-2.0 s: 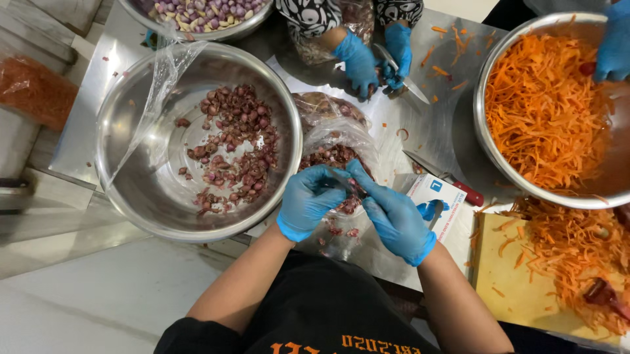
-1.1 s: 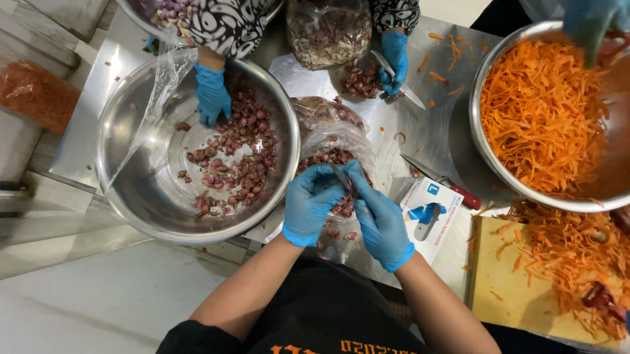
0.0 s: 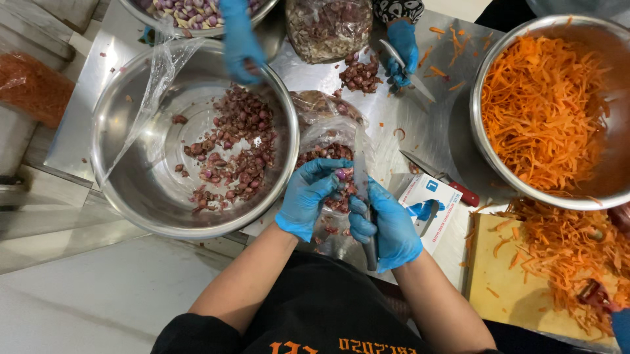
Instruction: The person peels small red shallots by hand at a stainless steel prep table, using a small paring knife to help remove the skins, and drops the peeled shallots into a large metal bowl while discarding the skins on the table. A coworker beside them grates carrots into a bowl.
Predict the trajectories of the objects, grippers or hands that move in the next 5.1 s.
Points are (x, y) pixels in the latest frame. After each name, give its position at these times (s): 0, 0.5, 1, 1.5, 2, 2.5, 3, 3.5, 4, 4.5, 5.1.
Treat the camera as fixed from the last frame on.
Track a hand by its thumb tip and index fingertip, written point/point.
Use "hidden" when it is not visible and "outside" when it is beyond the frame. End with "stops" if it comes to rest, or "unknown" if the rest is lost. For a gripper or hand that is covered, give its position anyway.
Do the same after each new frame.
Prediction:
small paring knife: (364, 200) (354, 180) (368, 187) (358, 180) (364, 189) (350, 184) (337, 190) (332, 192) (328, 194) (325, 196) hidden
small red shallot: (344, 174) (346, 172) (349, 170) (344, 172) (341, 172) (331, 182) (331, 185) (336, 188) (298, 161) hidden hidden
left hand: (338, 181)/(342, 164) (341, 178)/(338, 162) (344, 174)/(348, 159) (344, 175)/(345, 159) (339, 180)/(339, 159) (330, 187)/(330, 171) (323, 190)/(322, 177) (331, 197)/(332, 187) (296, 157)/(300, 149) (174, 125)/(162, 116) (153, 165)/(155, 167)
right hand: (373, 185)/(355, 186) (356, 193)/(355, 159) (374, 181)/(355, 172) (367, 189)/(352, 172) (370, 186)/(357, 175) (355, 191)/(345, 169) (339, 201)/(334, 167) (343, 192)/(338, 176) (328, 190)/(350, 165) (316, 209)/(334, 182) (278, 212)/(293, 207)

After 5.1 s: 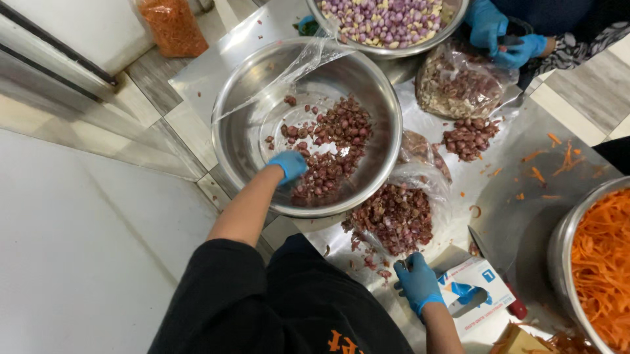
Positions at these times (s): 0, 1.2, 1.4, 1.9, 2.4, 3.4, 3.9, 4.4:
small paring knife: hidden (344, 152) (349, 150) (350, 151) (349, 139) (347, 118) (349, 113) (347, 109)
small red shallot: hidden (334, 136) (335, 138) (338, 137) (338, 128) (338, 111) stops
left hand: (314, 166)/(308, 166) (337, 128)/(334, 135) (335, 128)/(336, 132) (334, 132)/(348, 131) (356, 119)/(363, 116) (339, 110)/(341, 111) (335, 110)/(339, 106) (334, 109)/(343, 108)
right hand: (393, 262)/(404, 263) (332, 154)/(343, 149) (333, 147)/(344, 143) (339, 150)/(339, 146) (363, 132)/(377, 125) (346, 120)/(345, 125) (347, 116)/(341, 119) (350, 112)/(344, 113)

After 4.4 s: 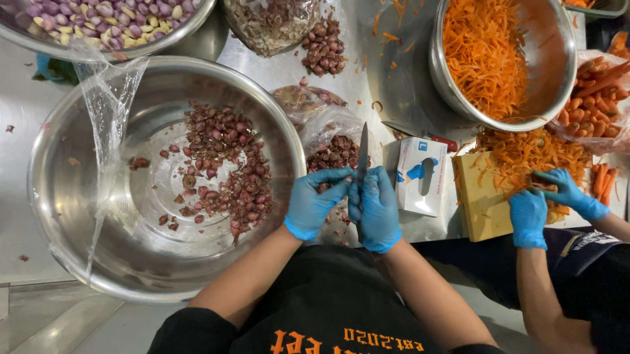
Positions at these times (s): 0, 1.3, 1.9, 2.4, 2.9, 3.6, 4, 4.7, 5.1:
small paring knife: (362, 174) (359, 191) (368, 198) (373, 212) (387, 227) (386, 231) (380, 237) (369, 238) (360, 242)
small red shallot: (350, 178) (347, 183) (362, 196) (364, 203) (366, 203) (367, 214) (368, 227) (356, 229) (355, 233)
left hand: (347, 185)/(349, 173) (345, 189)/(348, 176) (359, 200)/(362, 187) (360, 204)/(364, 197) (360, 211)/(368, 196) (361, 222)/(365, 208) (364, 232)/(368, 222) (351, 237)/(355, 225) (349, 241)/(353, 232)
right hand: (370, 176)/(361, 180) (361, 199)/(353, 175) (376, 215)/(368, 189) (380, 229)/(376, 200) (395, 219)/(372, 205) (394, 229)/(376, 223) (386, 258)/(377, 221) (379, 252)/(364, 224) (369, 261)/(362, 221)

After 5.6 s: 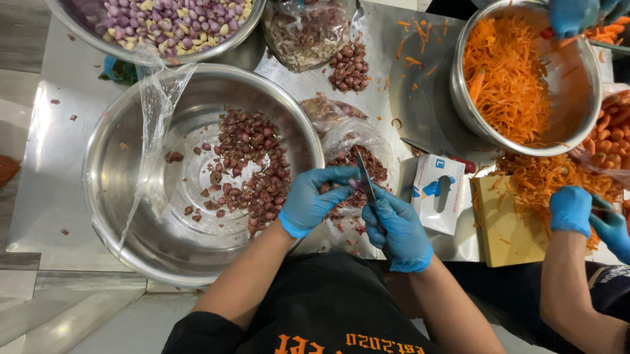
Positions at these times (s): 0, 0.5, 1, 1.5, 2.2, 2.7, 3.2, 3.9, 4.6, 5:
small paring knife: (371, 195) (368, 188) (370, 201) (359, 214) (372, 219) (371, 213) (376, 210) (367, 211) (366, 198) (363, 196)
small red shallot: (354, 183) (353, 178) (351, 191) (350, 205) (361, 207) (363, 207) (353, 198) (360, 198) (354, 191) (352, 189)
left hand: (349, 190)/(353, 174) (349, 182)/(352, 169) (350, 200)/(348, 188) (351, 215)/(351, 201) (359, 216)/(357, 198) (363, 214)/(360, 201) (352, 210)/(350, 193) (354, 210)/(353, 197) (352, 200)/(349, 185) (349, 200)/(347, 183)
right hand: (380, 197)/(363, 189) (380, 193)/(362, 182) (376, 206)/(363, 175) (369, 227)/(359, 195) (378, 230)/(368, 195) (377, 227)/(369, 196) (377, 222)/(371, 182) (368, 223)/(366, 181) (368, 204)/(361, 177) (368, 204)/(360, 180)

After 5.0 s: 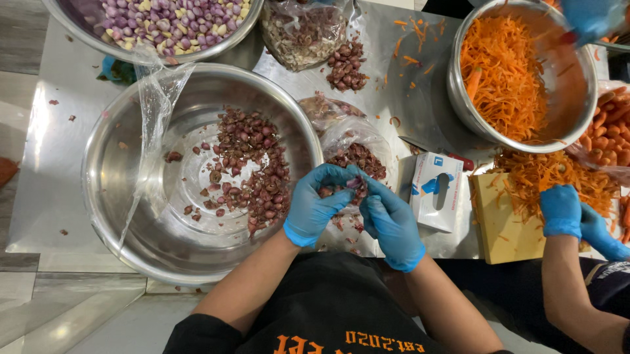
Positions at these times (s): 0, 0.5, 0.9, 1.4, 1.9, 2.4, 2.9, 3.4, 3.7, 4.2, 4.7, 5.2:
small paring knife: (364, 190) (368, 194) (357, 202) (379, 188) (395, 179) (401, 176) hidden hidden hidden (385, 190) (381, 194) (396, 208)
small red shallot: (353, 183) (356, 190) (350, 202) hidden hidden hidden hidden hidden hidden hidden hidden hidden
small red shallot: hidden hidden hidden hidden (331, 144) (377, 179) (379, 173) (376, 183) (376, 194) (376, 198) (375, 203) (371, 193)
left hand: (351, 194)/(348, 177) (349, 198)/(351, 184) (345, 206)/(351, 196) outside (337, 130)/(342, 127) (373, 175)/(387, 175) (375, 182)/(378, 177) (373, 185)/(380, 176) (375, 201)/(380, 189) (376, 203)/(381, 194) (375, 213)/(377, 194) (368, 198)/(372, 177)
right hand: (370, 197)/(361, 174) (374, 201)/(360, 184) (370, 214)/(362, 186) (373, 203)/(370, 182) (390, 190)/(386, 177) (386, 182)/(380, 171) (394, 176)/(387, 167) (384, 191)/(379, 174) (385, 199)/(378, 191) (395, 197)/(386, 203) (385, 204)/(376, 200) (407, 200)/(392, 204)

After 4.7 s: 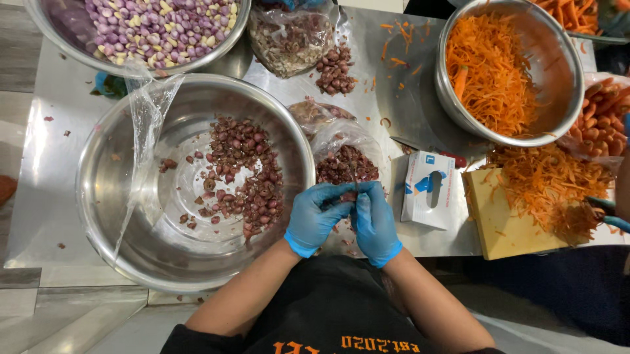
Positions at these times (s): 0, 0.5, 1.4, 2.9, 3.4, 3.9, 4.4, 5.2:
small paring knife: (356, 187) (371, 200) (379, 202) (363, 204) (355, 195) (365, 205) (355, 197) (355, 199)
small red shallot: (349, 196) (346, 186) (358, 186) (355, 194) (346, 184) stops
left hand: (351, 206)/(352, 187) (344, 191)/(347, 171) (352, 192)/(357, 183) (356, 203)/(356, 196) (341, 193)/(344, 176) (336, 193)/(341, 177) (336, 192)/(340, 177) (338, 195)/(340, 182)
right hand: (360, 196)/(352, 193) (381, 192)/(366, 196) (383, 211)/(381, 173) (371, 220)/(369, 188) (361, 210)/(353, 180) (375, 194)/(364, 215) (351, 207)/(350, 170) (362, 203)/(348, 184)

